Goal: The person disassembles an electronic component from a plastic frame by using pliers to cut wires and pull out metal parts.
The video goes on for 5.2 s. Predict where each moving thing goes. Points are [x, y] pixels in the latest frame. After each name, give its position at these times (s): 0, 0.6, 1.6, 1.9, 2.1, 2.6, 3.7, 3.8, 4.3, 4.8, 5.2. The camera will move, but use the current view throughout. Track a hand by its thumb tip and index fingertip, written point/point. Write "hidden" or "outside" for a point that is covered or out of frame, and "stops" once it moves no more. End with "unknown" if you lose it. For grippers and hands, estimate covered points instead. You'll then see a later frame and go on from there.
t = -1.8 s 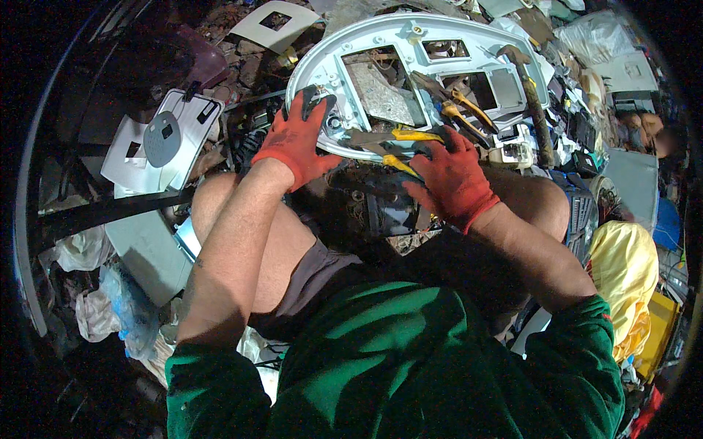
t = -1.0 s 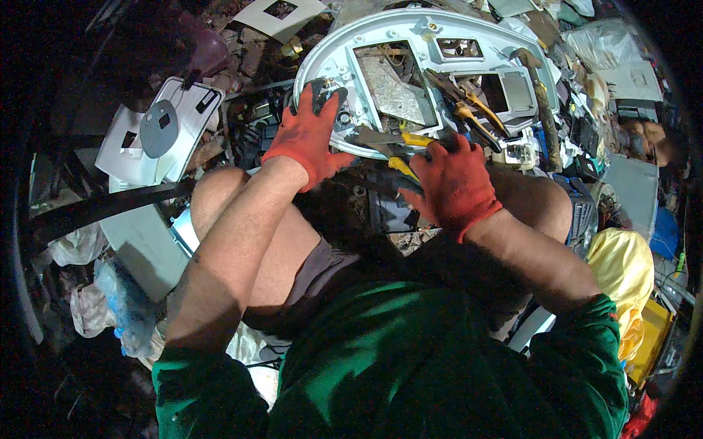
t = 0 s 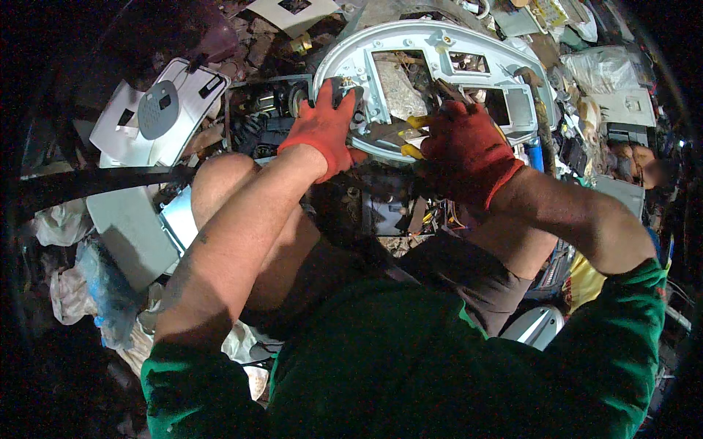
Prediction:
yellow-handled cutting pliers: [400, 134] [402, 146] [402, 143] [402, 145] [402, 146] [399, 131] [428, 99] [440, 109] [418, 103] [436, 103] [447, 101]
left hand: [351, 154]/[349, 92] [354, 156]/[351, 91] [353, 154]/[348, 91] [353, 155]/[349, 91] [355, 155]/[350, 90] [351, 156]/[349, 92] [356, 145]/[346, 90] [344, 133]/[348, 97] [323, 128]/[341, 126] [327, 129]/[334, 133] [322, 126]/[339, 129]
right hand: [428, 162]/[437, 143] [418, 186]/[430, 175] [426, 183]/[434, 172] [427, 184]/[431, 170] [428, 185]/[432, 174] [444, 158]/[445, 147] [450, 129]/[454, 109] [439, 147]/[448, 128] [420, 152]/[421, 123] [439, 151]/[436, 121] [449, 153]/[444, 124]

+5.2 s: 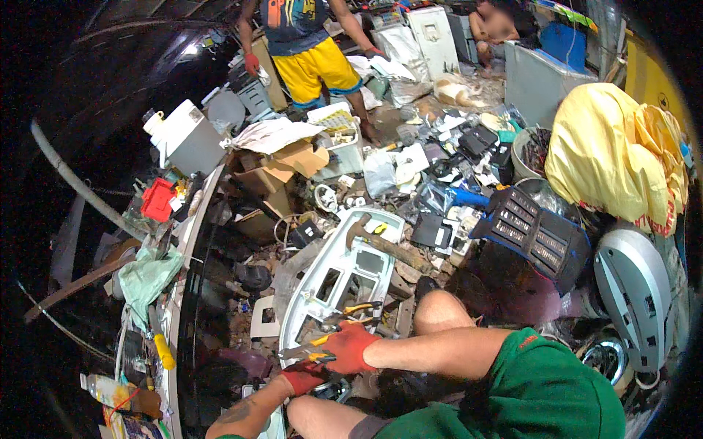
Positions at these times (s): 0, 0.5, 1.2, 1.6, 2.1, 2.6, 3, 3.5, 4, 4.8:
yellow-handled cutting pliers: [309, 350] [303, 351] [297, 353] [298, 354] [304, 350] [306, 350] [305, 353] [306, 353] [296, 359] [302, 353]
left hand: [316, 384]/[328, 376] [317, 387]/[326, 379] [309, 391]/[317, 382] [314, 386]/[322, 377] [317, 378]/[326, 374] [320, 384]/[330, 378] [311, 383]/[319, 376] [328, 377]/[322, 369] [319, 381]/[310, 381] [321, 373]/[307, 379]
right hand: [330, 367]/[328, 350] [316, 373]/[325, 355] [319, 375]/[318, 355] [312, 375]/[318, 354] [312, 371]/[322, 355] [320, 367]/[327, 349] [320, 371]/[319, 351] [321, 371]/[318, 352] [319, 373]/[322, 357] [324, 366]/[324, 346]

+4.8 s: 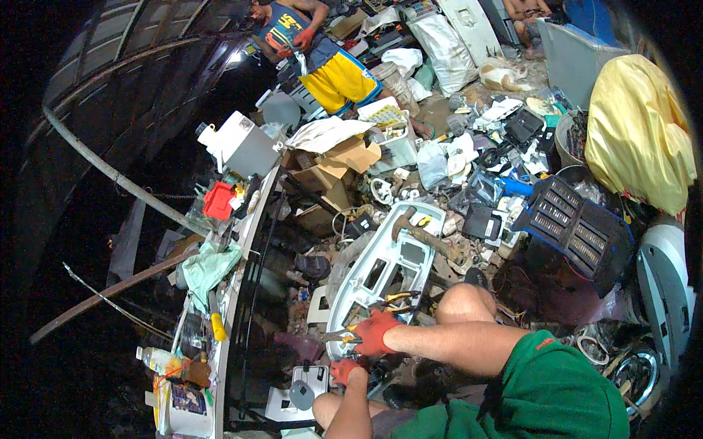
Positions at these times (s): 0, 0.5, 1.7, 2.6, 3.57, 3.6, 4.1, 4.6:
yellow-handled cutting pliers: [345, 335] [344, 336] [379, 354] [383, 351] [380, 349] [379, 349] [374, 342] [378, 350]
left hand: [366, 357]/[353, 362] [365, 356]/[347, 362] [379, 365]/[343, 361] stops
right hand: [362, 348]/[366, 331] [359, 351]/[361, 335] [396, 367]/[393, 353] [397, 366]/[397, 352] [394, 363]/[398, 351] [393, 363]/[396, 351] [387, 341]/[388, 332] [393, 361]/[397, 351]

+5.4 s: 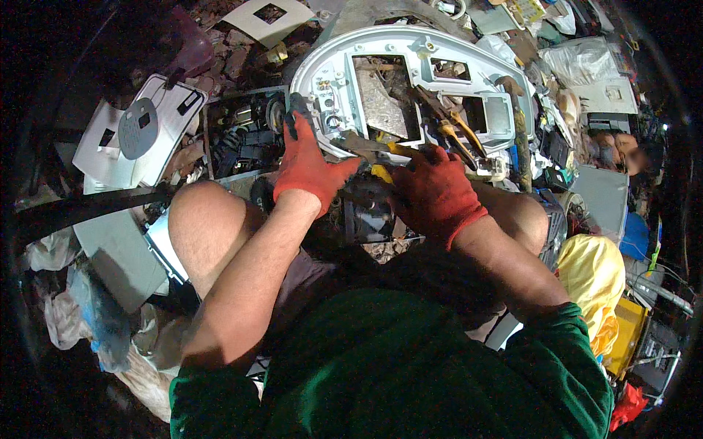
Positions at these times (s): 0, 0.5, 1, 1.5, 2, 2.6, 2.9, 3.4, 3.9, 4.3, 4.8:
yellow-handled cutting pliers: [381, 156] [358, 114] [367, 73] [415, 130] [427, 131] [425, 126] [424, 125] [425, 124] [432, 126] [419, 122] [430, 129]
left hand: [351, 162]/[294, 110] [353, 160]/[294, 106] [351, 161]/[299, 109] [319, 127]/[315, 124] [312, 134]/[317, 136] [310, 134]/[313, 129] [293, 134]/[298, 132] [279, 126]/[280, 122] [282, 124]/[292, 128] [284, 129]/[293, 128] [289, 133]/[304, 138]
right hand: [398, 201]/[399, 177] [397, 115]/[390, 107] [409, 79]/[391, 56] [418, 179]/[423, 149] [427, 183]/[421, 150] [429, 177]/[423, 145] [427, 175]/[420, 143] [427, 177]/[416, 143] [435, 175]/[423, 143] [425, 172]/[415, 145] [428, 175]/[416, 142]

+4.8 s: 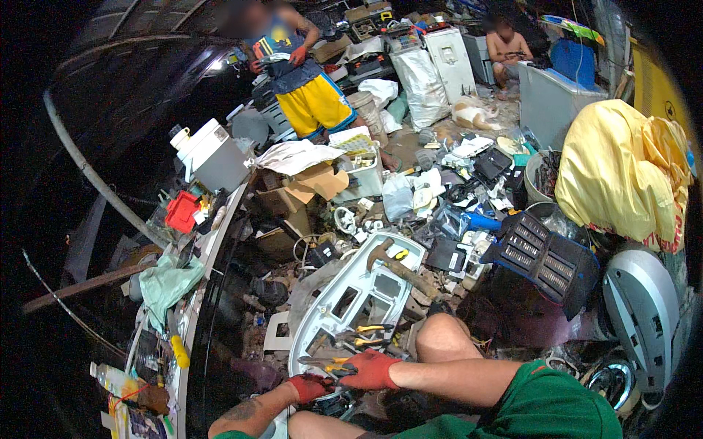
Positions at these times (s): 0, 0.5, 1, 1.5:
yellow-handled cutting pliers: [328, 364] [332, 364] [328, 371] [347, 377]
left hand: [314, 398]/[327, 394] [318, 392]/[325, 387] [323, 391]/[321, 381] [331, 395]/[294, 374]
right hand: [335, 387]/[342, 368] [340, 383]/[349, 364] [345, 388]/[350, 371] [369, 392]/[369, 377]

